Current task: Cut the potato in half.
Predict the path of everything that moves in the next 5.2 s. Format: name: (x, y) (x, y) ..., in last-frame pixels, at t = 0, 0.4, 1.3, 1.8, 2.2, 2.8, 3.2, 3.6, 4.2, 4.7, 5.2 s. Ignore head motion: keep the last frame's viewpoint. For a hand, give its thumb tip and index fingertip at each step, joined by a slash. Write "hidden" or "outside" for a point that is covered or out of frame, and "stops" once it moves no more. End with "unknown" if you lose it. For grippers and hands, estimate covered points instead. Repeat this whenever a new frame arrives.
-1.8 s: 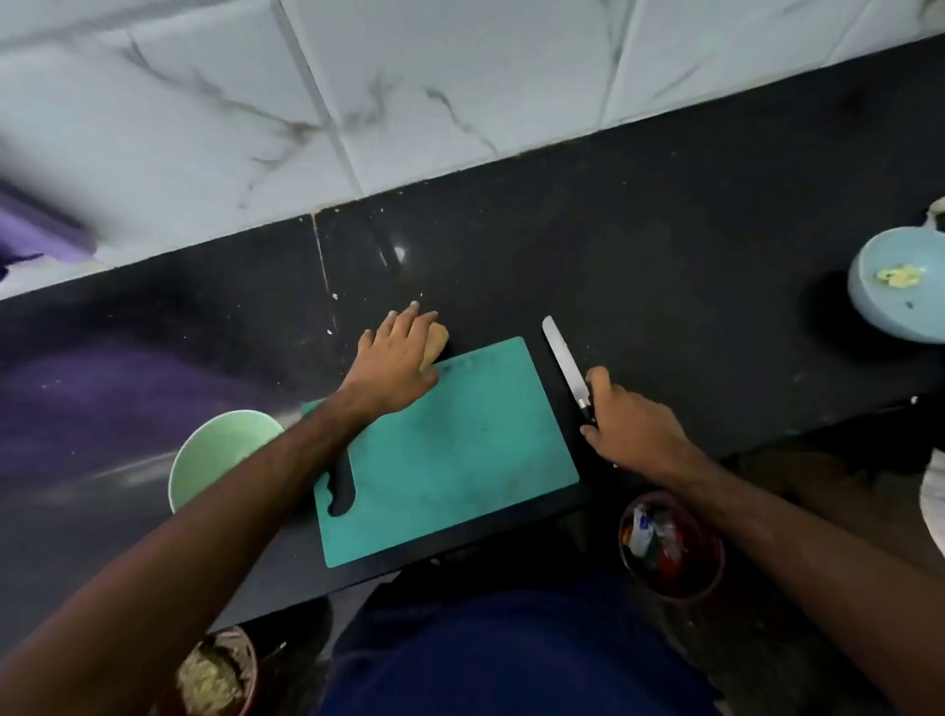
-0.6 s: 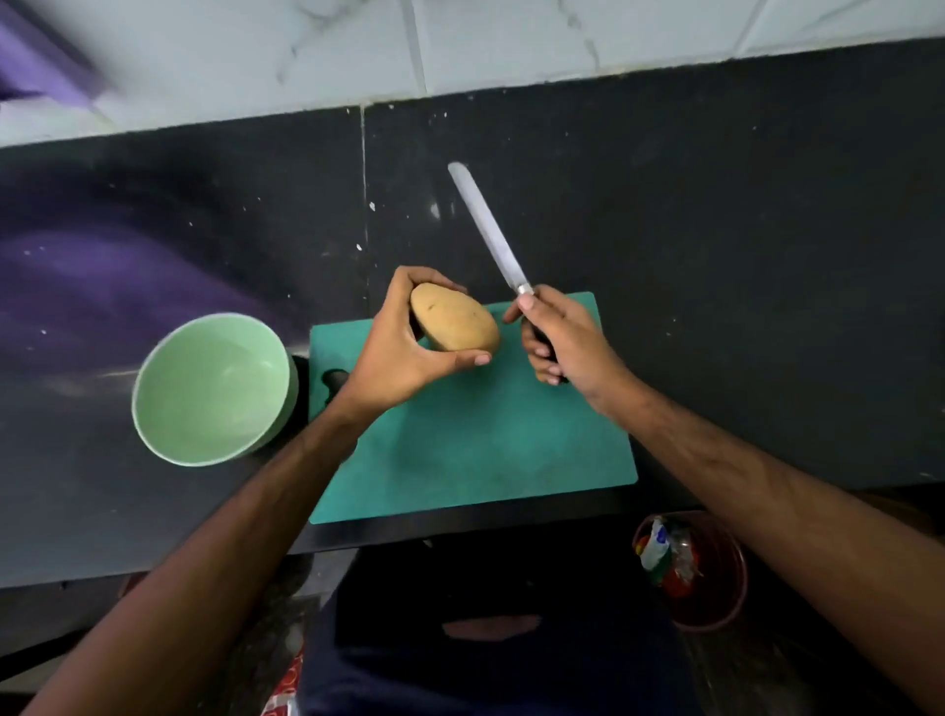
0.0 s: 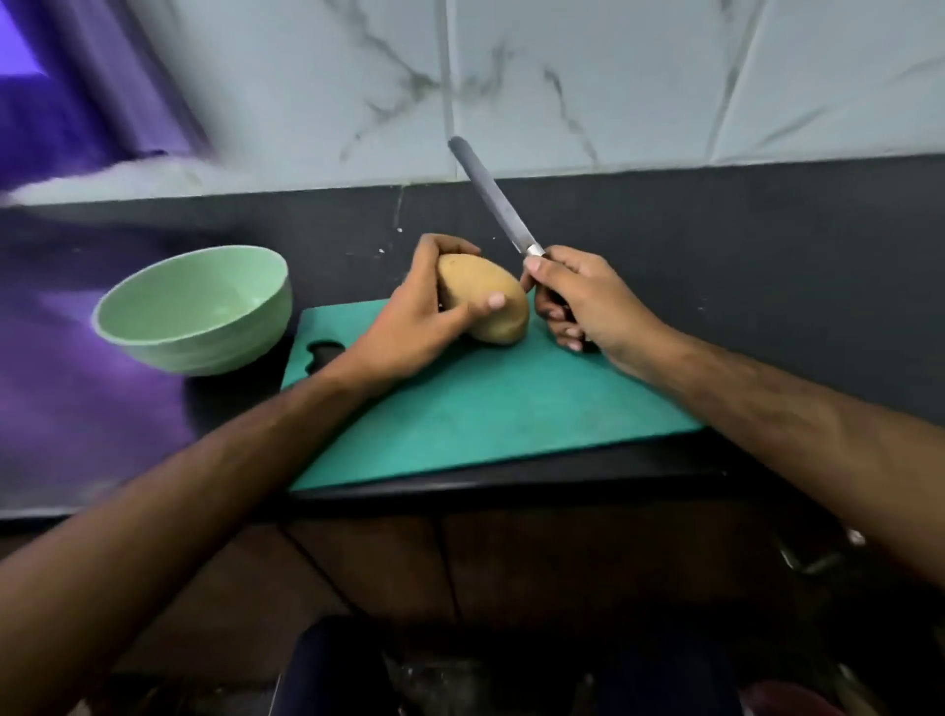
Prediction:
black-handled kitchen knife: (518, 233) (537, 245) (549, 252) (567, 274) (566, 264) (534, 255) (513, 257) (513, 257) (519, 260) (506, 257) (506, 260)
left hand: (503, 302)/(474, 263) (494, 284)/(450, 284) (501, 315)/(465, 300) (492, 316)/(475, 276) (496, 339)/(471, 281) (491, 336)/(479, 278) (482, 336)/(456, 278) (480, 333)/(455, 273) (497, 340)/(472, 270) (502, 346)/(509, 267) (503, 346)/(504, 271)
right hand: (532, 264)/(529, 291) (545, 265)/(533, 296) (556, 260)/(560, 300) (596, 285)/(639, 315) (590, 268)/(657, 284) (550, 255)/(607, 272) (528, 264)/(588, 268) (526, 259)/(582, 265) (525, 261)/(574, 265) (505, 262)/(549, 265) (502, 266)/(548, 275)

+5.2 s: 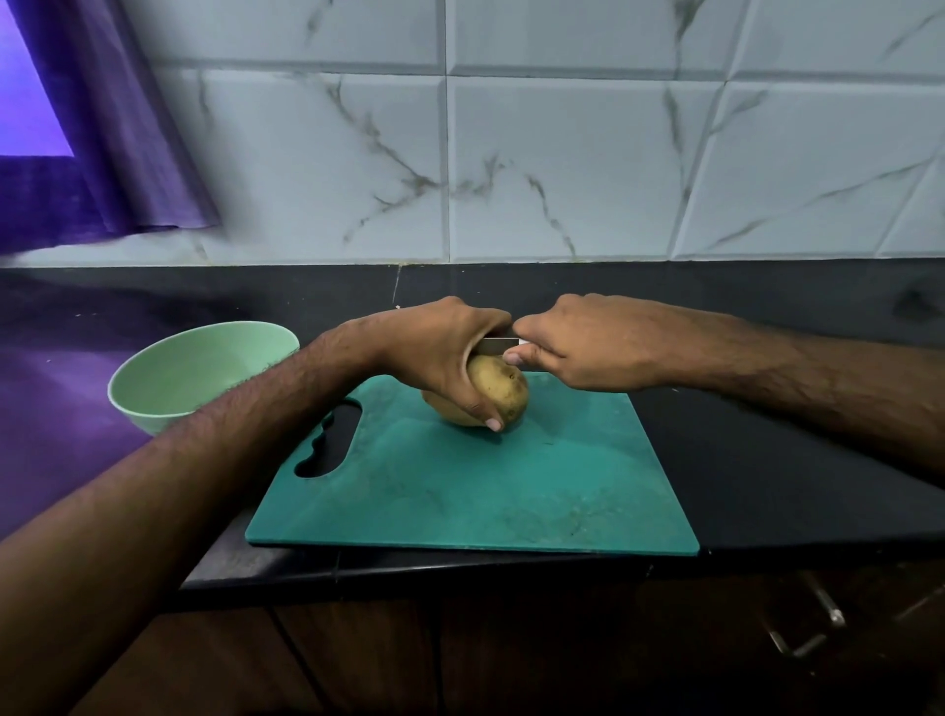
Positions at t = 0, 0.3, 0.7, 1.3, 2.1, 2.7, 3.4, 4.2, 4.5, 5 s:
black-handled kitchen knife: (506, 345) (508, 349) (514, 353) (517, 362) (520, 375) (534, 393) (518, 394) (517, 400) (542, 384) (537, 389)
left hand: (501, 423)/(502, 353) (504, 424)/(505, 356) (506, 423)/(507, 359) (510, 427)/(498, 362) (514, 422)/(505, 376) (512, 430)/(501, 376) (501, 401)/(483, 366) (503, 401)/(506, 359) (520, 387)/(519, 366) (515, 352)/(515, 372)
right hand: (503, 352)/(544, 360) (507, 354)/(547, 363) (513, 359)/(554, 367) (516, 373)/(551, 371) (510, 382)/(561, 399) (508, 410)/(548, 399) (501, 388)/(545, 402) (500, 403)/(548, 424) (520, 401)/(567, 393) (515, 407)/(575, 407)

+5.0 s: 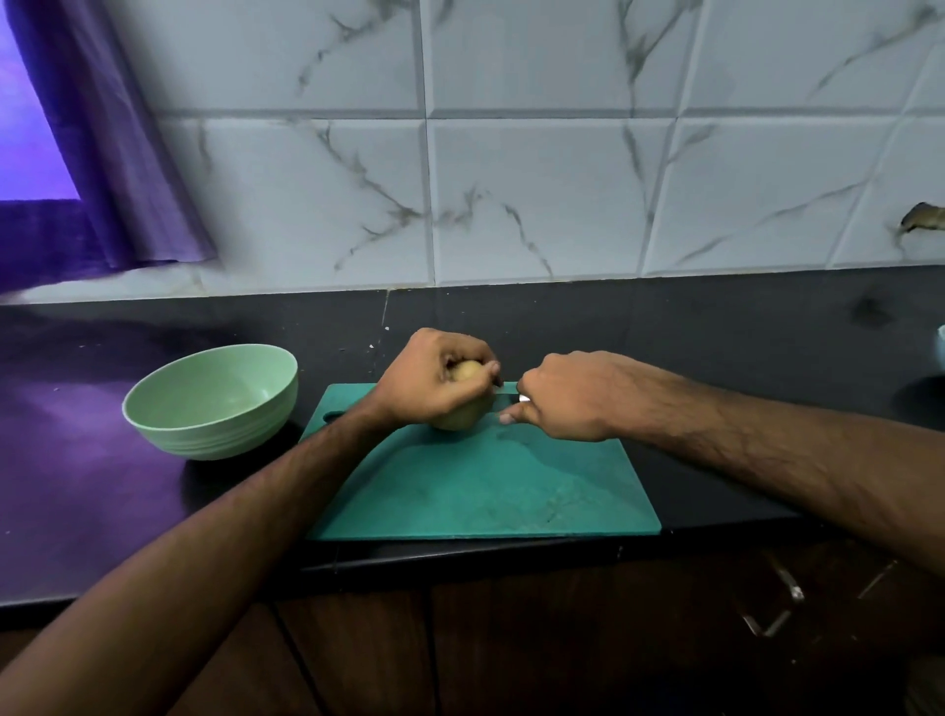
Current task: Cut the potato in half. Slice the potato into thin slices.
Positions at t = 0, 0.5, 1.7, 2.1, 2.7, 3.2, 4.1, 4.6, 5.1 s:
black-handled kitchen knife: (514, 394) (490, 423) (599, 316) stops
potato: (467, 393) (420, 381) (450, 408) (447, 393) (448, 386) (448, 386) (428, 397) (431, 374) (454, 445)
potato half: hidden hidden (445, 425) (466, 437) (519, 456) (543, 430) (551, 405) stops
left hand: (493, 361)/(494, 380) (411, 325)/(437, 344) (465, 395)/(464, 367) (461, 475)/(482, 394) (431, 372)/(438, 329) (526, 441)/(538, 398) (395, 436)/(432, 342) (412, 402)/(433, 328) (388, 420)/(435, 395)
right hand: (494, 411)/(549, 409) (484, 433)/(524, 434) (601, 322)/(594, 357) (599, 323)/(592, 357) (596, 322)/(589, 356) (600, 321)/(591, 356) stops

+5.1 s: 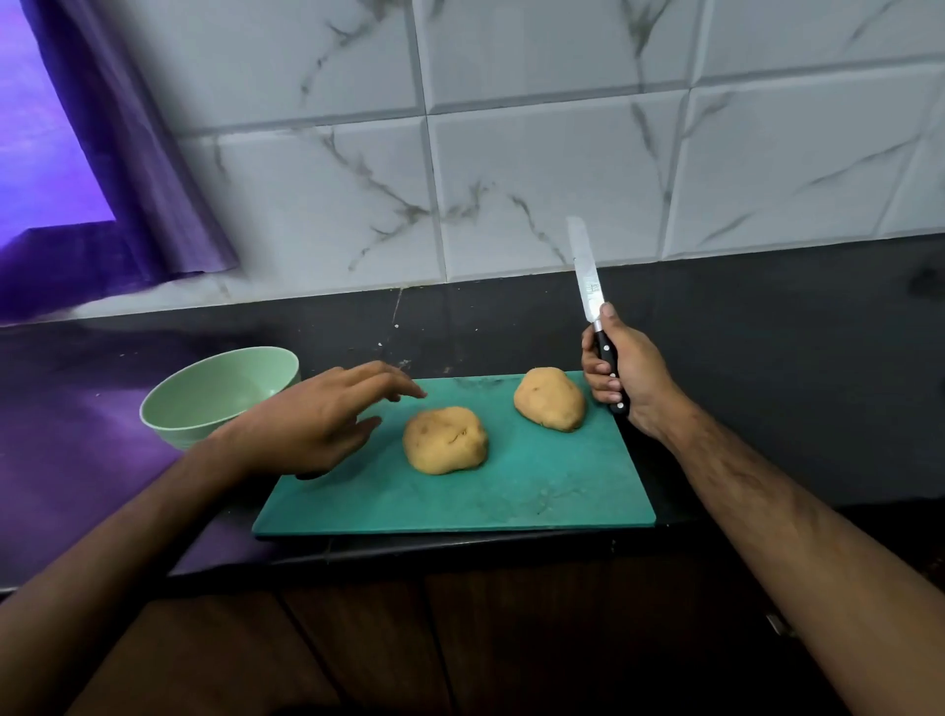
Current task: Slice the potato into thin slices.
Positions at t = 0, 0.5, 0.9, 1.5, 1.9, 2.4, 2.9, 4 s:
black-handled kitchen knife: (594, 307) (593, 308) (592, 308) (564, 317) (514, 385) (496, 413) (491, 409) (457, 390)
left hand: (381, 417)/(425, 390) (407, 445)/(460, 409) (412, 441)/(454, 404) (452, 442)/(454, 406) (474, 448)/(455, 405) (475, 445)/(453, 404) (474, 441)/(464, 397) (468, 452)/(466, 404)
right hand: (604, 305)/(589, 345) (602, 305)/(587, 346) (602, 305)/(588, 347) (571, 333)/(565, 354) (533, 394)/(550, 424) (508, 425)/(530, 428) (508, 417)/(496, 404) (492, 411)/(468, 378)

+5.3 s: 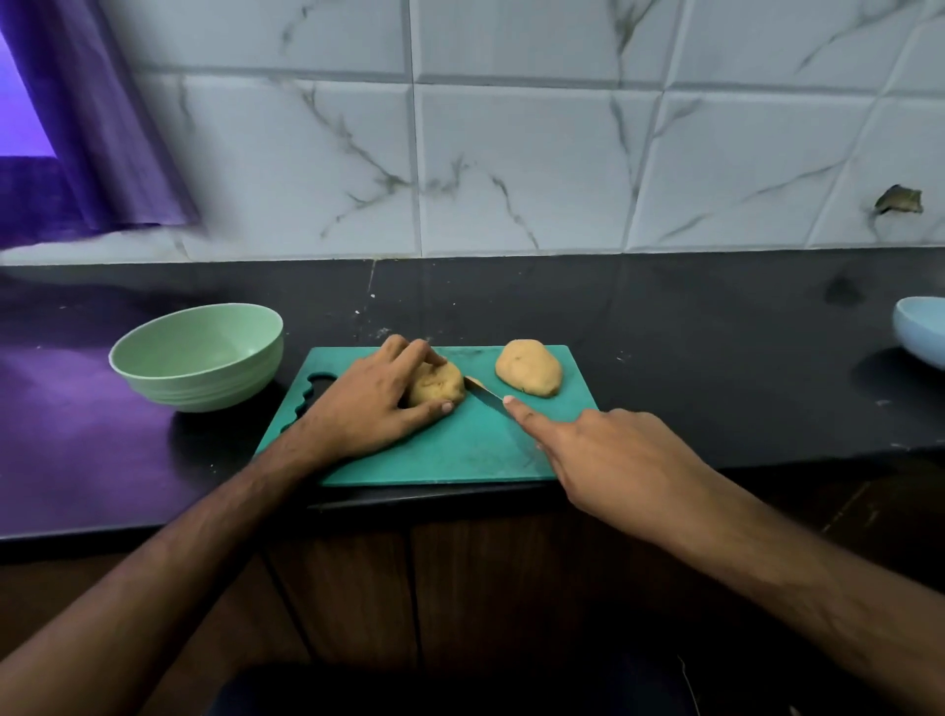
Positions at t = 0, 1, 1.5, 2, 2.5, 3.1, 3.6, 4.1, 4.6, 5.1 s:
black-handled kitchen knife: (493, 400) (499, 394) (471, 368) (441, 355) (483, 407) (524, 373) (457, 368) (448, 364) (421, 351) (482, 413)
left hand: (453, 402)/(440, 367) (450, 401)/(444, 355) (453, 408)/(441, 364) (451, 412)/(440, 363) (452, 412)/(436, 363) (450, 407)/(436, 359) (449, 411)/(424, 368) stops
right hand: (547, 424)/(499, 372) (533, 411)/(502, 374) (495, 369)/(465, 344) (479, 369)/(450, 346) (515, 435)/(488, 382) (543, 383)/(514, 340) (484, 370)/(455, 349) (479, 370)/(448, 341) (469, 375)/(431, 349) (517, 438)/(485, 386)

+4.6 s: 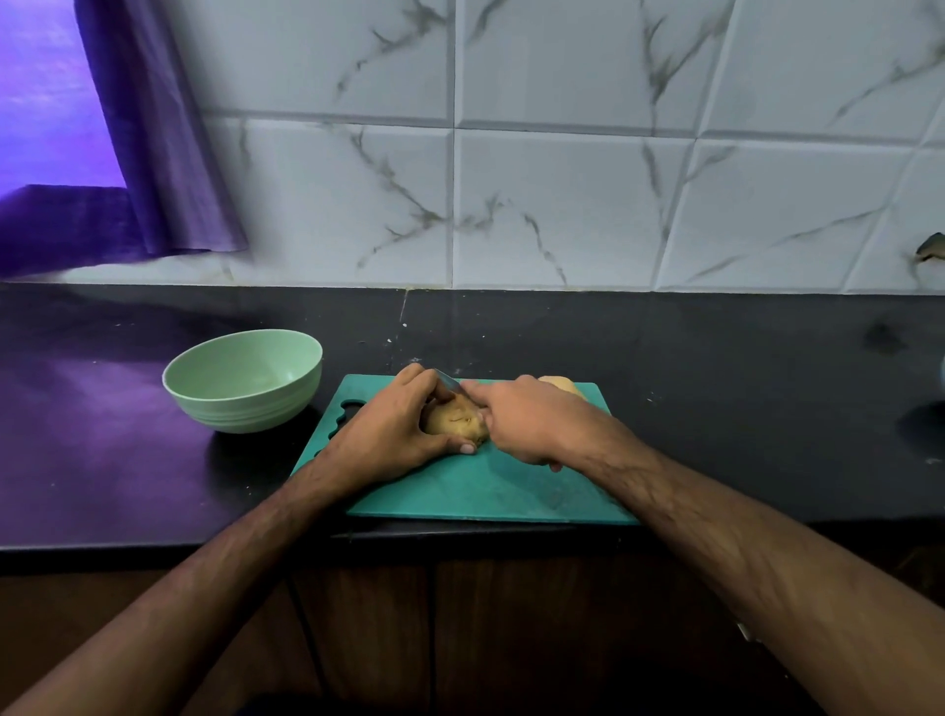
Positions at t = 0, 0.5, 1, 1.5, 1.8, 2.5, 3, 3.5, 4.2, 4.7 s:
black-handled kitchen knife: (453, 384) (514, 450) (541, 413) (480, 401) (476, 402) (505, 456) (537, 415) (536, 436) (570, 452) (520, 409)
thin potato slice: hidden hidden hidden hidden hidden hidden (478, 394) (478, 404) (499, 422) (499, 423)
left hand: (473, 452)/(450, 404) (474, 449)/(451, 401) (474, 449)/(450, 403) (470, 449)/(443, 405) (470, 451)/(445, 404) (466, 453)/(442, 410) (466, 451)/(441, 408) (466, 447)/(466, 381) (465, 443)/(489, 394) (470, 447)/(451, 402)
right hand: (500, 410)/(463, 382) (548, 477)/(518, 423) (564, 422)/(531, 390) (508, 405)/(477, 382) (501, 405)/(471, 382) (520, 469)/(489, 420) (560, 422)/(521, 386) (563, 432)/(528, 403) (599, 446)/(555, 417) (544, 415)/(503, 383)

